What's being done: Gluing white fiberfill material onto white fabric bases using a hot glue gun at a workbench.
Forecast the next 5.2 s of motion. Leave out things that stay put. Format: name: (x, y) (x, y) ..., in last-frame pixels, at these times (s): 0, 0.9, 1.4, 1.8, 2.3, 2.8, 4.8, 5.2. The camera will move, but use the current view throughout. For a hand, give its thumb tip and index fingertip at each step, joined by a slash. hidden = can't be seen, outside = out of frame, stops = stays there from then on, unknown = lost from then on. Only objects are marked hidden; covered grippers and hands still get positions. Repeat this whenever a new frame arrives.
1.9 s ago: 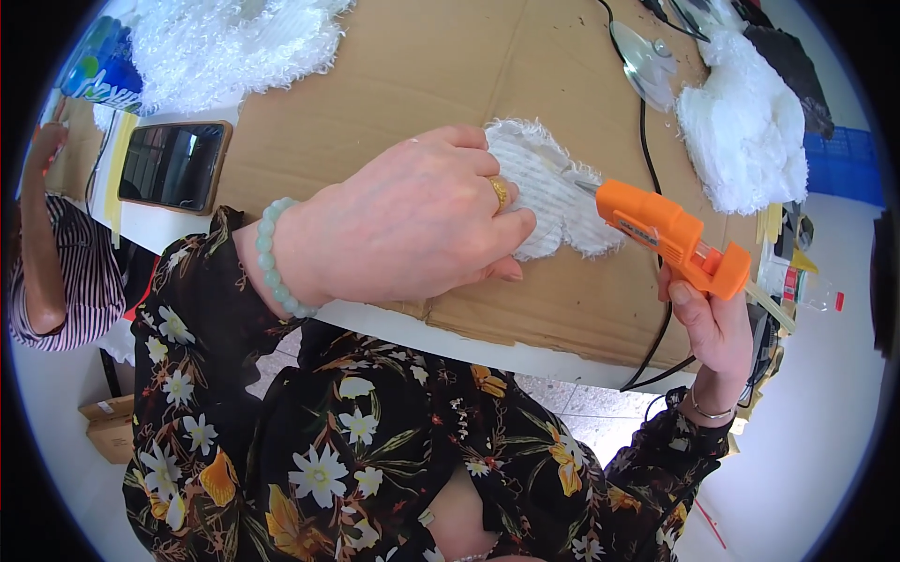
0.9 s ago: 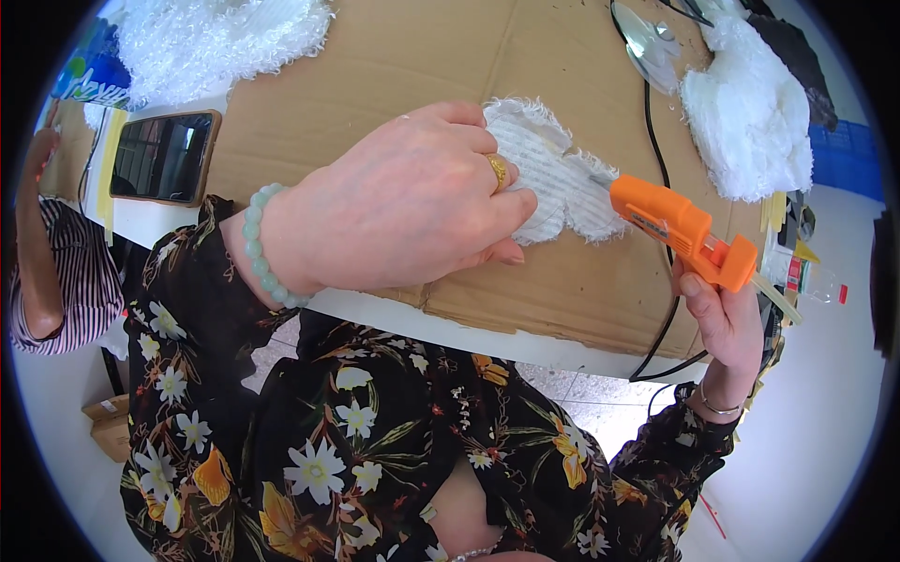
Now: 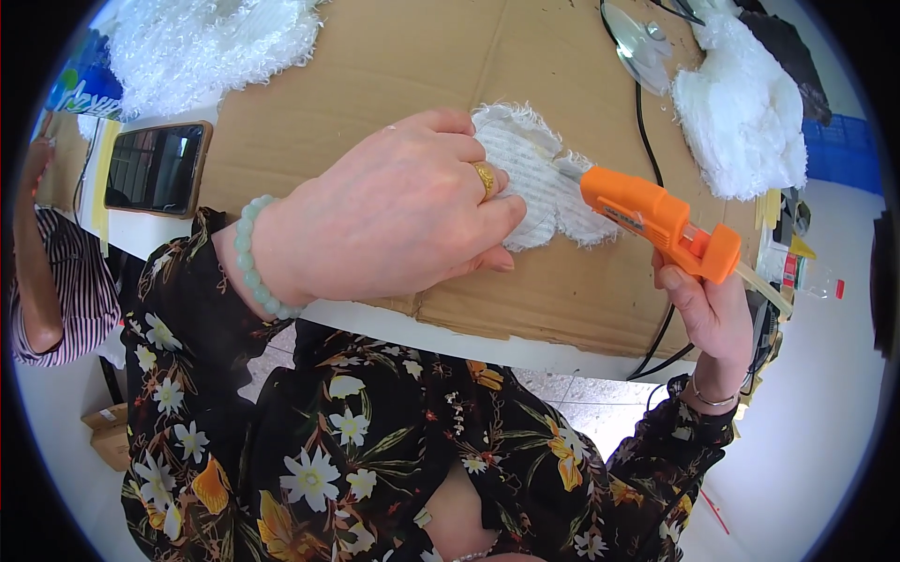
orange hot glue gun: (655, 219) (691, 247) (682, 248) (698, 252) (681, 245) (665, 235) (654, 163) (648, 162)
white fringed fabric piece: (537, 180) (548, 185) (546, 184) (549, 187) (549, 187) (547, 185) (543, 175) (515, 170)
left hand: (478, 264)/(495, 212) (469, 261)/(503, 209) (465, 259)/(503, 207) (467, 260)/(501, 209) (480, 256)/(501, 208) (471, 260)/(505, 209) (492, 178)/(494, 155) (519, 105)/(515, 79)
right hand: (663, 276)/(659, 252) (690, 294)/(691, 285) (682, 295)/(685, 286) (696, 300)/(696, 289) (685, 297)/(679, 278) (671, 285)/(670, 264) (612, 182)/(602, 158) (608, 182)/(602, 159)

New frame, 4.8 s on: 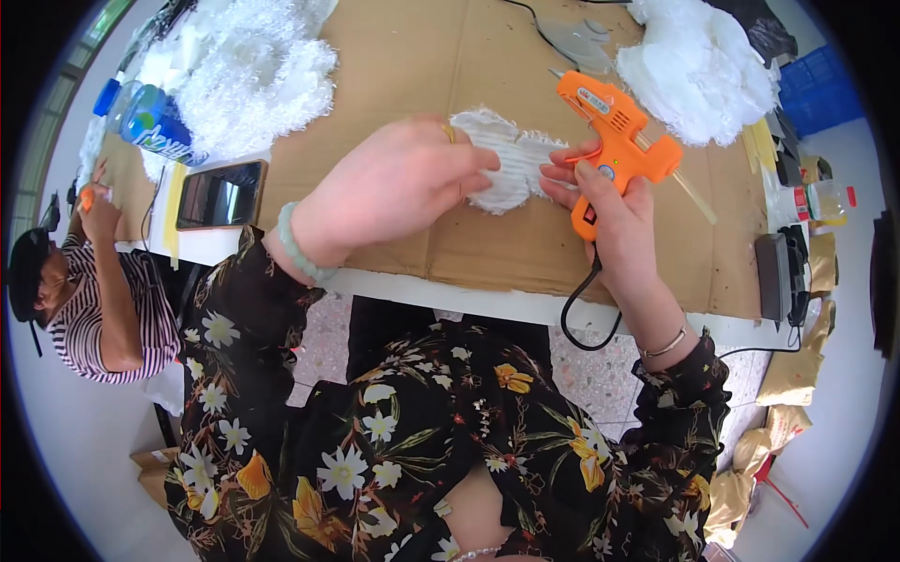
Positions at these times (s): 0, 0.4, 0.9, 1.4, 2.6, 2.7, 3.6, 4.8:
orange hot glue gun: (619, 135) (616, 138) (618, 146) (618, 144) (614, 143) (614, 144) (633, 138) (650, 151)
white fringed fabric piece: (512, 160) (499, 169) (513, 178) (510, 174) (516, 173) (516, 173) (510, 179) (543, 191)
left hand: (481, 178)/(481, 162) (500, 124)/(495, 106) (488, 163)/(483, 153) (483, 139)/(483, 109) (505, 168)/(519, 111) (468, 104)/(485, 63) (448, 152)/(491, 128) (519, 173)/(551, 159)
right hand: (585, 161)/(577, 147) (584, 163)/(579, 149) (586, 170)/(579, 154) (589, 172)/(580, 157) (583, 174)/(575, 161) (582, 174)/(574, 160) (605, 171)/(591, 153) (625, 177)/(610, 159)

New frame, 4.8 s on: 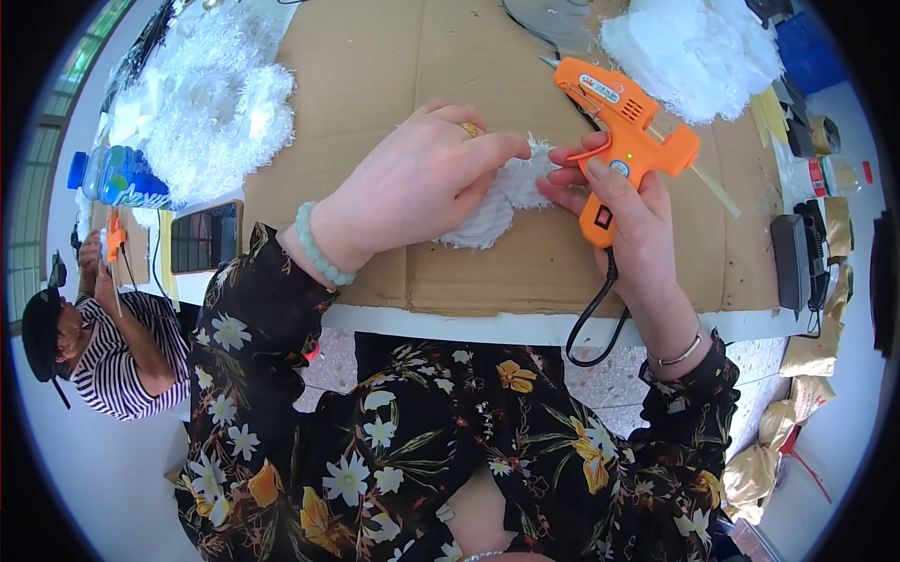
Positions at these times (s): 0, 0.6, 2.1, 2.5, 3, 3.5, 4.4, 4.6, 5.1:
orange hot glue gun: (627, 125) (685, 209) (617, 183) (615, 185) (618, 185) (660, 180) (703, 198) (695, 199) (686, 203)
white fringed fabric piece: (506, 190) (502, 187) (485, 200) (487, 200) (484, 199) (497, 195) (510, 182) (517, 178) (503, 173)
left hand: (486, 169)/(518, 149) (499, 168)/(524, 135) (497, 136)/(523, 125) (499, 136)/(523, 125) (495, 135)/(519, 126) (500, 143)/(517, 137) (514, 194)/(549, 143) (511, 209)/(551, 157) (485, 223)/(528, 159)
right hand: (601, 159)/(584, 138) (692, 265)/(667, 214) (615, 229)/(613, 216) (612, 229)/(611, 221) (616, 229)/(613, 222) (660, 216)/(638, 218) (710, 239)/(666, 223) (702, 241)/(658, 223) (690, 244)/(647, 229)

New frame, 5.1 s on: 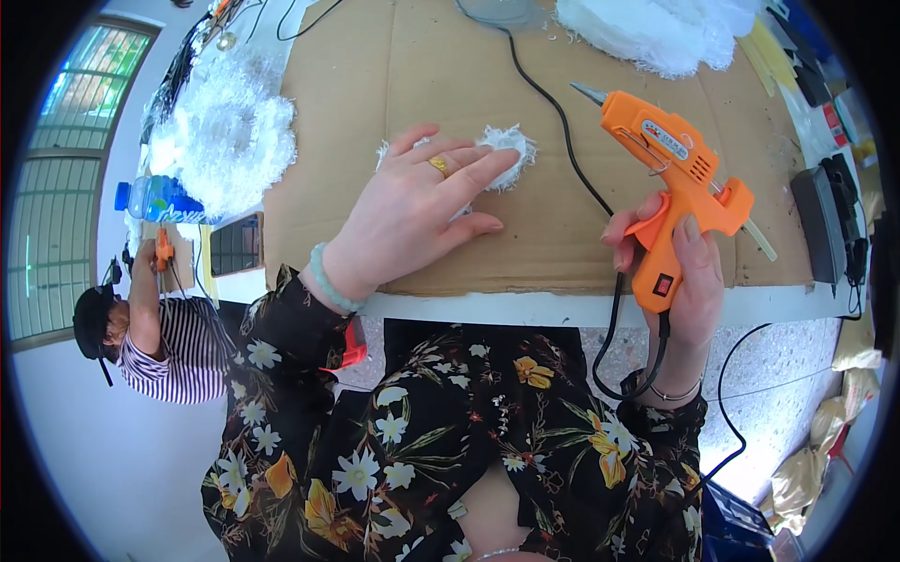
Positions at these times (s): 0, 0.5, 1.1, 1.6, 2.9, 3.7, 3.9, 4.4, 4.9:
orange hot glue gun: (681, 166) (675, 169) (516, 183) (503, 162) (498, 151) (511, 172) (517, 170) (511, 138) (503, 153)
white fringed fabric piece: (489, 162) (441, 174) (441, 174) (461, 172) (470, 173) stops
left hand: (477, 213)/(503, 144) (298, 210)/(301, 199) (360, 164)/(359, 138) (413, 126)/(417, 127) (423, 118)/(426, 123) stops
right hand: (690, 212)/(642, 201) (691, 216)/(644, 202) (525, 228)/(524, 201) (505, 219)/(506, 192) (502, 198)/(515, 190) (518, 219)/(527, 206) (523, 223)/(529, 209) (514, 188)/(528, 182) (510, 194)/(518, 189)

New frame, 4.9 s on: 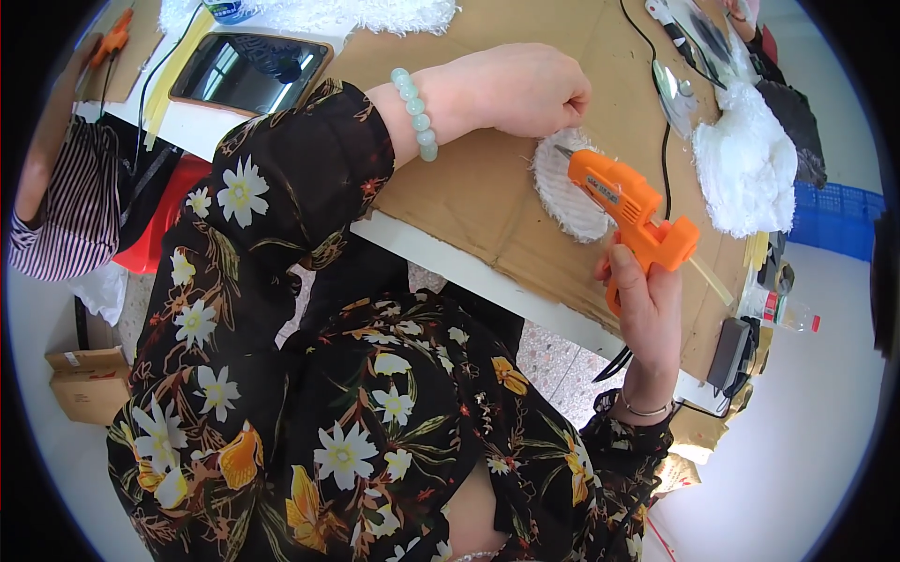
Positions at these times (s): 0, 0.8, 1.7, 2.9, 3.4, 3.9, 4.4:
orange hot glue gun: (633, 209) (684, 222) (668, 212) (660, 200) (675, 205) (667, 199) hidden
white fringed fabric piece: (577, 190) (582, 183) (583, 186) (576, 180) (589, 182) (579, 180) (570, 173)
left hand: (570, 115)/(555, 112) (564, 93)/(562, 96) (492, 154)/(563, 146) (535, 100)/(593, 98) (490, 124)/(523, 100) (500, 172)/(547, 142) (495, 142)/(557, 124)
right hand: (622, 244)/(616, 238) (679, 262)/(648, 243) (664, 232)/(636, 207) (658, 212)/(624, 191) (671, 226)/(636, 199) (656, 216)/(623, 193) unknown

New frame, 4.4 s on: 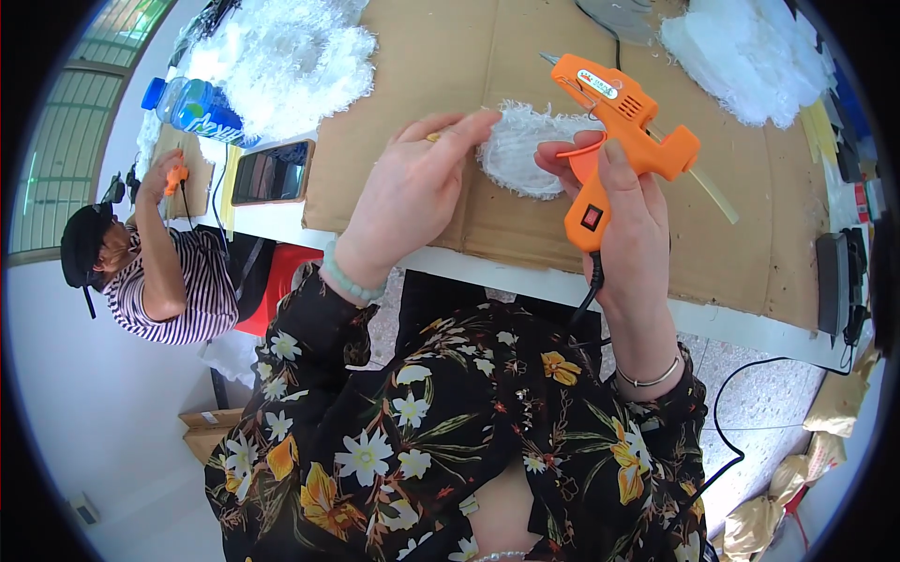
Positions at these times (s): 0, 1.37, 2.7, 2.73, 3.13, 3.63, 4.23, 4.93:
orange hot glue gun: hidden (606, 166) (583, 163) (583, 163) (593, 172) (601, 181) (612, 188) (685, 183)
left hand: (446, 155)/(485, 110) (423, 166)/(433, 115) (448, 177)/(478, 124) (448, 176)/(478, 122) (451, 167)/(490, 119) (456, 158)/(493, 114) (479, 172)/(487, 163) (480, 142)/(485, 131)

